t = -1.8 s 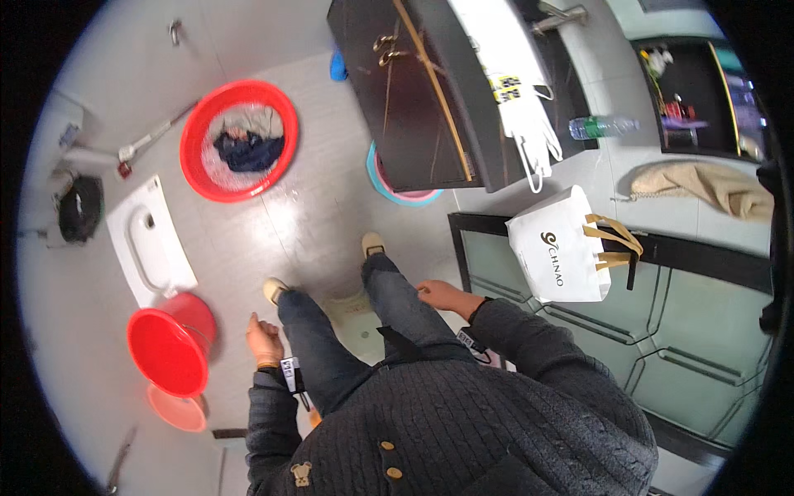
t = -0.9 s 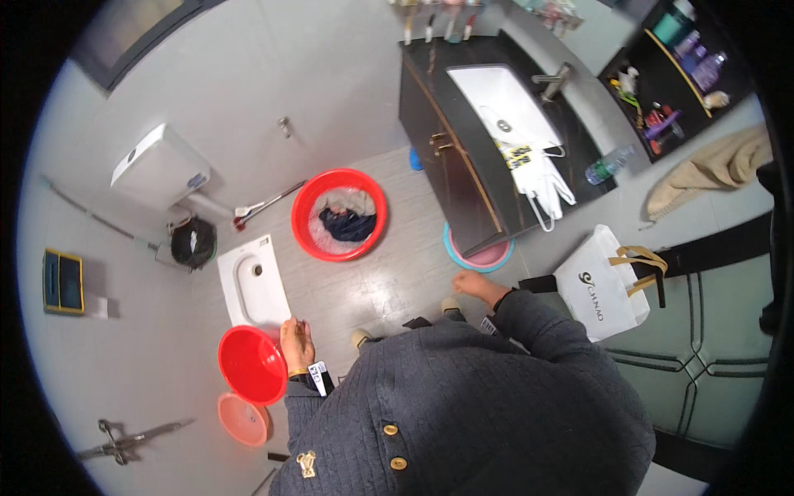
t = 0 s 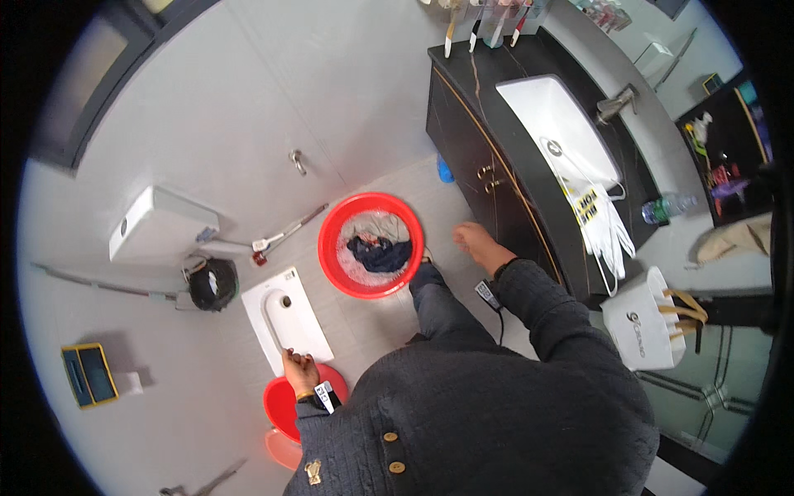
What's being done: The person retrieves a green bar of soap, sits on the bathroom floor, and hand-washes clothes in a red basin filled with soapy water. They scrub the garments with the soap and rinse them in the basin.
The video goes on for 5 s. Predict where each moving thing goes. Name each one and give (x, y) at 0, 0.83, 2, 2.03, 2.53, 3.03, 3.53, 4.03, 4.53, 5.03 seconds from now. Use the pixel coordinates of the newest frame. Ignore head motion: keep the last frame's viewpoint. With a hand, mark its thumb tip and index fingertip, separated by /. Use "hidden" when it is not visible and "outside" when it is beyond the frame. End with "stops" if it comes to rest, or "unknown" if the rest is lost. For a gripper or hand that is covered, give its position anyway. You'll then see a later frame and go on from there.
soap dish with green soap bar: hidden hidden (468, 154) (468, 154) (465, 151) (450, 232) (468, 288) (458, 282) (437, 328) (306, 350)
black cabinet door: (457, 134) (434, 140) (421, 137) (421, 135) (424, 138) (431, 133) (455, 138) stops
left hand: (282, 349)/(290, 350) (393, 196)/(389, 194) (404, 179)/(399, 170) (404, 179)/(399, 169) (406, 179)/(400, 167) (420, 176)/(411, 170) (359, 249)/(355, 241) (309, 322)/(314, 330) (391, 304)/(424, 293) (278, 316)/(308, 291)
right hand: (455, 228)/(452, 230) (416, 206)/(432, 205) (459, 172)/(458, 176) (459, 171)/(459, 174) (457, 171)/(460, 173) (459, 255)/(463, 266) (479, 317)/(484, 327) (477, 308)/(483, 315) (474, 339)/(484, 335) (359, 429)/(350, 403)

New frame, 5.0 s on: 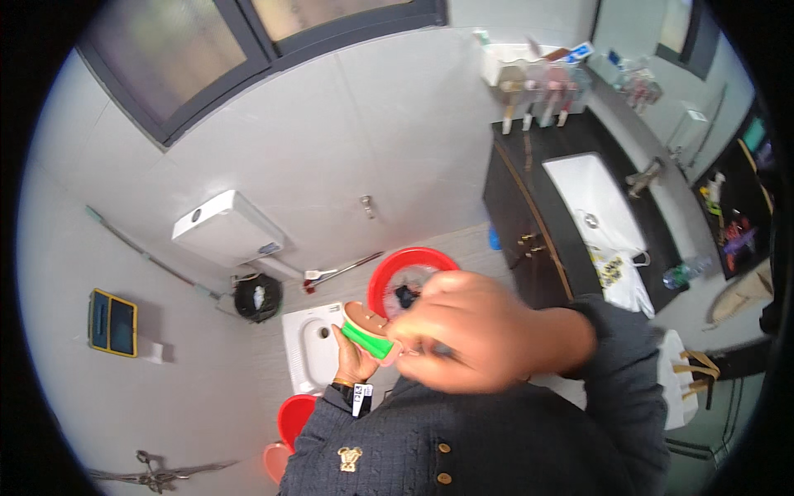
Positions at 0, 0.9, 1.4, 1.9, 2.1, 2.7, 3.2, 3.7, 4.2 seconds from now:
soap dish with green soap bar: (368, 334) (362, 212) (370, 182) (375, 167) (376, 163) (366, 168) (345, 203) (349, 293) (350, 345)
left hand: (332, 324)/(363, 310) (323, 223)/(348, 215) (329, 191)/(349, 196) (335, 172)/(351, 178) (338, 168)/(355, 175) (331, 174)/(346, 178) (311, 215)/(331, 210) (320, 302)/(339, 293) (321, 355)/(339, 340)
right hand: (412, 368)/(412, 346) (476, 127)/(489, 118) (474, 129)/(481, 126) (470, 130)/(476, 130) (472, 128)/(479, 129) (467, 130)/(472, 132) (448, 159)/(453, 159) (426, 267)/(431, 267) (463, 321)/(467, 319)

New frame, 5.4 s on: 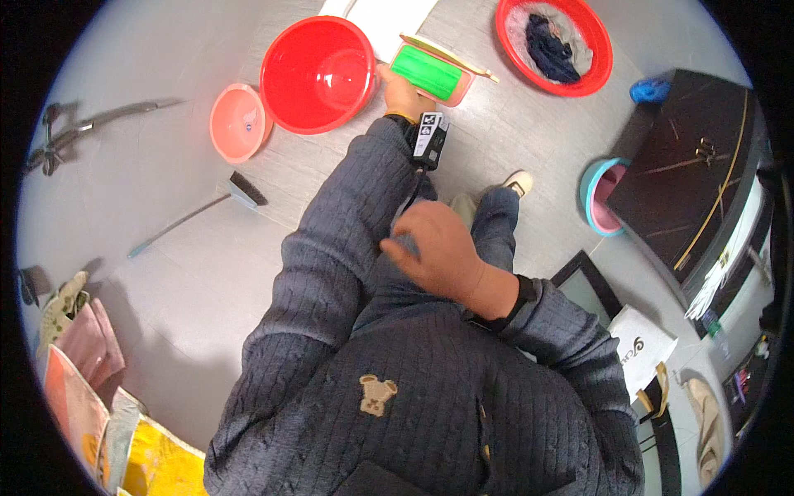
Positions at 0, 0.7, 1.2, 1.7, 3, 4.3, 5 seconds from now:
soap dish with green soap bar: (431, 71) (324, 43) (341, 80) (422, 165) (476, 149) (411, 150) (436, 146)
red basin with clothes: (553, 41) (553, 41) (553, 41) (553, 41) (553, 41) (553, 41) (527, 76)
left hand: (378, 60)/(417, 55) (281, 70)/(305, 47) (304, 93)/(333, 76) (386, 146)/(413, 139) (449, 132)/(475, 127) (386, 135)/(402, 128) (406, 134)/(427, 128)
right hand: (390, 239)/(398, 223) (401, 306)/(404, 310) (429, 302)/(394, 292) (515, 297)/(512, 290) (484, 207)/(481, 194) (557, 103)/(556, 98) (511, 124)/(513, 114)

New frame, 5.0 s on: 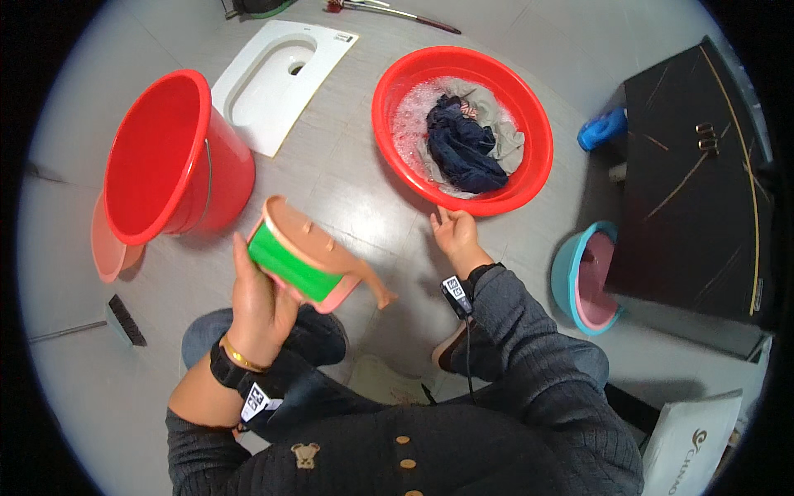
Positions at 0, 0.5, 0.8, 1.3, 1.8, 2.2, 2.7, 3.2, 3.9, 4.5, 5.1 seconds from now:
soap dish with green soap bar: (306, 258) (366, 287) (409, 330) (462, 312) (554, 288) (523, 297) (524, 311) stops
red basin with clothes: (462, 131) (457, 237) stops
left hand: (236, 233)/(281, 221) (304, 259)/(355, 255) (364, 291)/(402, 293) (436, 279)/(456, 287) (429, 288)/(421, 309) (419, 297)/(411, 318) (446, 316)/(433, 328) (550, 381)/(549, 360) outside (532, 364)/(536, 335) (534, 413)/(546, 392)
right hand: (449, 213)/(450, 199) (425, 336)/(412, 337) (466, 358)/(443, 348) (483, 342)/(477, 339) (551, 309)/(549, 310) (534, 306)/(529, 308) (566, 278)/(561, 278) (539, 262)/(538, 259) (591, 233)/(581, 228) (533, 205)/(527, 205) (506, 241)/(504, 221)

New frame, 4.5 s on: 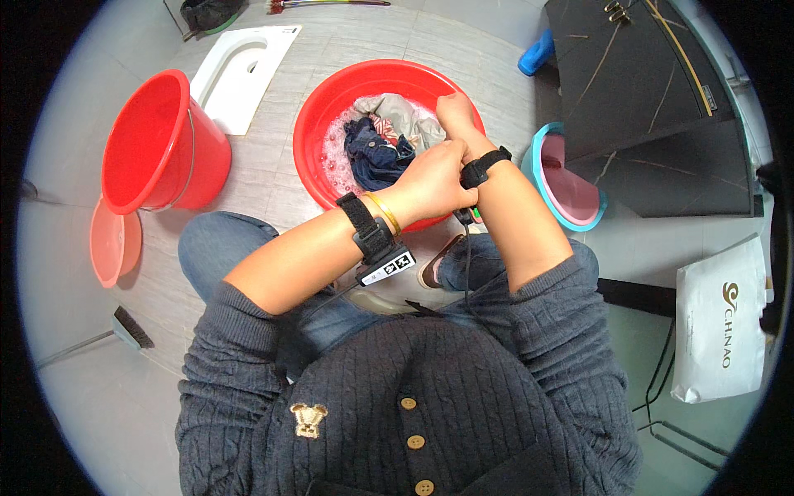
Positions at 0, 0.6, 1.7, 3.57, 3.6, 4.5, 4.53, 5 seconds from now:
left hand: (476, 191)/(466, 163) (497, 230)/(493, 195) (497, 221)/(484, 199) (328, 79)/(322, 79) (324, 75)/(319, 76) (286, 58)/(289, 68) (286, 59)/(289, 69) (272, 69)/(275, 73)
right hand: (443, 99)/(441, 104) (427, 127)/(421, 115) (417, 142)/(414, 137) (285, 236)/(286, 206) (284, 238)/(285, 206) (284, 161)/(270, 168) (283, 162)/(270, 168) (289, 169)/(274, 182)

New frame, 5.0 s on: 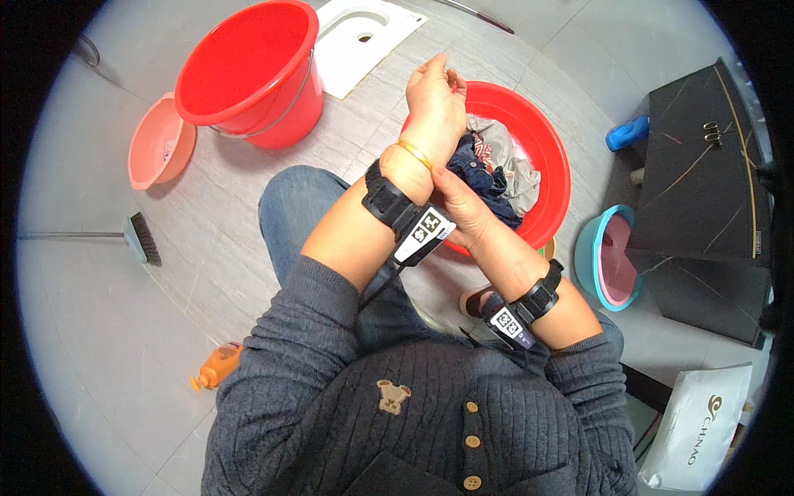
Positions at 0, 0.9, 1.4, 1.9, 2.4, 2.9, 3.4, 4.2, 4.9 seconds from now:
left hand: (438, 55)/(435, 60) (534, 81)/(530, 96) (537, 84)/(532, 94) (482, 97)/(471, 96) (488, 107)/(477, 104) (473, 100)/(464, 101) (492, 115)/(475, 114) (509, 146)/(498, 139) (373, 151)/(375, 148)
right hand: (433, 162)/(398, 164) (482, 171)/(458, 164) (403, 206)/(394, 184) (439, 250)/(415, 235) (418, 221)/(400, 217) (412, 227)/(396, 223) (549, 178)/(529, 176) (527, 194)/(514, 206) (591, 312)/(597, 300)

